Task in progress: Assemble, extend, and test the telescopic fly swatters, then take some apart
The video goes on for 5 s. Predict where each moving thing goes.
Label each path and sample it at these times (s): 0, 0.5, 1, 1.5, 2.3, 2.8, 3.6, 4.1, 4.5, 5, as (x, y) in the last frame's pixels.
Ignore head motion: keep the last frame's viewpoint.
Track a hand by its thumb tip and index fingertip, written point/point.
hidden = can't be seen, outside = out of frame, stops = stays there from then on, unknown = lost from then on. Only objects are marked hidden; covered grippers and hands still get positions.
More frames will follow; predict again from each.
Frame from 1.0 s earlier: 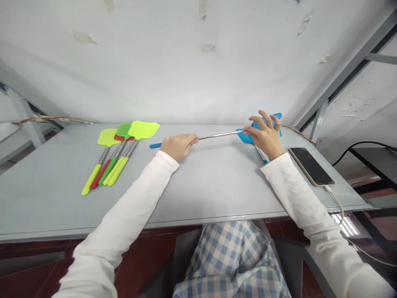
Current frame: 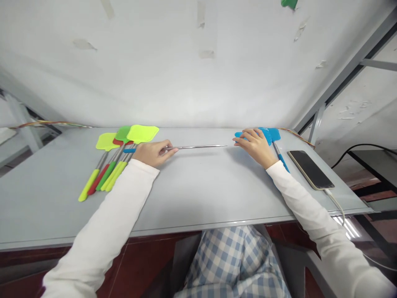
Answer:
telescopic metal swatter rod with blue grip: (176, 148) (183, 143) (185, 147) (186, 148) (186, 152) (188, 153) (189, 149) (180, 158) (177, 154) (175, 152)
blue mesh fly swatter head: (253, 140) (242, 151) (251, 138) (250, 139) (249, 141) (249, 144) (252, 139) (245, 144) (250, 139) (245, 148)
left hand: (177, 149)/(169, 151) (179, 148)/(182, 144) (176, 152)/(190, 146) (177, 152)/(192, 146) (179, 156)/(195, 149) (193, 155)/(198, 149) (190, 151)/(196, 147) (224, 153)/(222, 147) (212, 147)/(211, 143) (216, 151)/(212, 148)
right hand: (237, 144)/(233, 141) (239, 155)/(237, 148) (250, 139)/(239, 135) (248, 141)/(237, 136) (245, 144)/(234, 141) (232, 148)/(231, 147) (237, 143)/(234, 142) (230, 150)/(226, 147) (244, 141)/(239, 141) (227, 154)/(224, 149)

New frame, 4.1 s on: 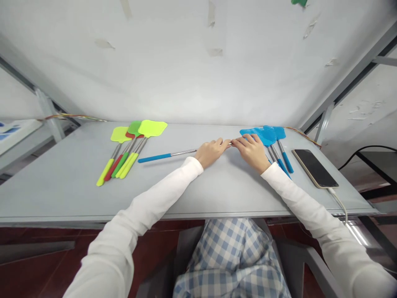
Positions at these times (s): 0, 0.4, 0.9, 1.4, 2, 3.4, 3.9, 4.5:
telescopic metal swatter rod with blue grip: (186, 151) (183, 148) (182, 146) (182, 147) (179, 146) (178, 153) (182, 153) (190, 148)
blue mesh fly swatter head: (249, 140) (255, 136) (249, 145) (244, 153) (245, 152) (243, 145) (244, 145) (251, 141)
left hand: (228, 148)/(226, 143) (217, 142)/(216, 139) (221, 146)/(217, 144) (220, 148)/(217, 145) (219, 151)/(214, 149) (220, 151)/(220, 150) (223, 151)/(220, 150) (215, 148)/(213, 146)
right hand: (234, 146)/(231, 143) (248, 137)/(243, 138) (231, 150)/(229, 144) (234, 158)/(237, 142) (236, 148)/(240, 140) (239, 143)/(238, 144) (239, 143)/(237, 143) (236, 145)/(233, 145)

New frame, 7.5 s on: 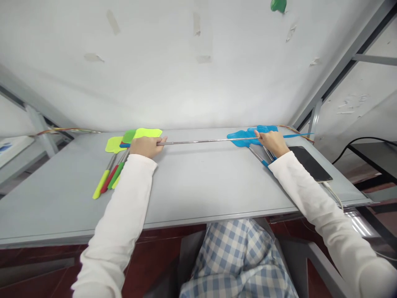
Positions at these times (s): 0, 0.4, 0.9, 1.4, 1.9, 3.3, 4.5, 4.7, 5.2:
telescopic metal swatter rod with blue grip: (198, 142) (209, 152) (205, 149) (193, 148) (196, 152) (192, 139) (185, 141) (184, 142) (186, 146)
blue mesh fly swatter head: (295, 136) (270, 144) (257, 144) (243, 138) (242, 143) (262, 127) (252, 146) (255, 144) (270, 140)
left hand: (167, 139)/(160, 147) (205, 150)/(200, 152) (209, 148)/(203, 151) (195, 144)/(191, 148) (206, 150)/(199, 153) (188, 142)/(181, 143) (180, 144)/(192, 140) (186, 146)/(191, 140) (193, 148)/(191, 144)
right hand: (255, 133)/(261, 140) (228, 145)/(236, 150) (224, 147)/(225, 148) (234, 143)/(229, 140) (232, 147)/(229, 149) (245, 131)/(243, 131) (239, 153)/(233, 148) (247, 152)/(240, 142) (256, 146)/(269, 134)

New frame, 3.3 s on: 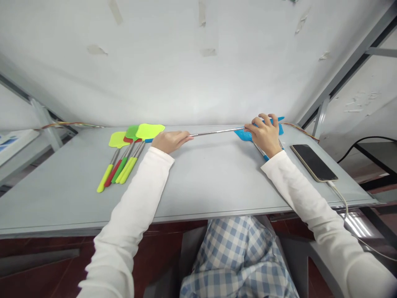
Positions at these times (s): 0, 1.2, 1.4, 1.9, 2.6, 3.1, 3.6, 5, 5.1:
telescopic metal swatter rod with blue grip: (195, 135) (187, 136) (187, 138) (189, 142) (190, 143) (187, 141) (185, 141) (190, 150) (190, 149)
blue mesh fly swatter head: (267, 123) (255, 143) (259, 141) (274, 137) (260, 125) (251, 125) (251, 126) (255, 134) (257, 132)
left hand: (191, 137)/(184, 139) (183, 140)/(194, 136) (189, 141)/(194, 136) (196, 144)/(193, 140) (197, 144)/(197, 140) (194, 142)/(194, 137) (192, 142)/(192, 138) (215, 148)/(209, 149) (214, 147)/(208, 148)
right hand: (249, 127)/(247, 128) (243, 149)/(236, 145) (251, 149)/(243, 138) (260, 143)/(273, 131) (267, 121)/(267, 122) (258, 126)/(259, 127) (257, 128)/(256, 127) (235, 142)/(233, 143) (236, 140)/(234, 141)

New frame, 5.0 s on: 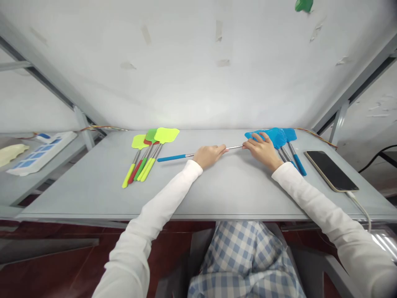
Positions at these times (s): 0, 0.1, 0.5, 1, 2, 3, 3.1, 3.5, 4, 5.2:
telescopic metal swatter rod with blue grip: (202, 153) (202, 152) (199, 144) (217, 152) (203, 145) (200, 152) (197, 153) (220, 145) (216, 146) (207, 154)
blue mesh fly swatter head: (266, 139) (268, 138) (284, 129) (306, 141) (302, 129) (280, 143) (270, 146) (291, 133) (288, 136) (256, 144)
left hand: (226, 152)/(220, 152) (225, 151)/(219, 151) (205, 146)/(199, 148) (226, 156)/(219, 155) (202, 146)/(194, 149) (218, 152)/(210, 152) (219, 152)/(212, 151) (209, 148)/(203, 148) (205, 148)/(198, 149) (213, 155)/(209, 153)
right hand: (246, 146)/(243, 147) (246, 145)/(244, 146) (261, 137)/(259, 138) (242, 153)/(245, 152) (281, 126)/(284, 117) (265, 133)/(263, 127) (249, 145)/(248, 139) (265, 137)/(263, 137) (265, 139)/(263, 144) (251, 144)/(255, 145)

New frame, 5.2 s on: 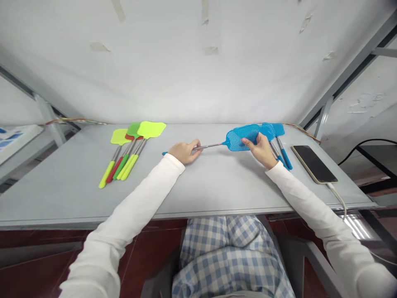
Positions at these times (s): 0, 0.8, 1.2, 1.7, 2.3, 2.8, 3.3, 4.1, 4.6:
telescopic metal swatter rod with blue grip: (193, 149) (214, 146) (216, 145) (213, 143) (238, 156) (253, 158) (253, 158) hidden hidden
blue mesh fly swatter head: (243, 138) (258, 130) (261, 127) (248, 122) (244, 133) (252, 130) stops
lime-yellow telescopic fly swatter: (141, 147) (141, 147) (141, 147) (141, 147) (141, 147) (141, 147) (155, 145) (219, 138) (220, 146)
left hand: (202, 151)/(198, 148) (206, 151)/(201, 151) (209, 152)/(204, 153) (205, 150)/(201, 153) (237, 160)/(233, 149) (209, 150)/(207, 145) (154, 151)/(152, 149) (213, 142)/(215, 136) (222, 147)/(218, 145)
right hand: (240, 139)/(245, 140) (256, 130)/(258, 128) (260, 126)/(265, 118) (264, 130)/(265, 124) (258, 146)/(257, 133) (244, 147)/(247, 141) (249, 152)/(246, 147) (232, 139)/(227, 138) (227, 143)/(225, 145)

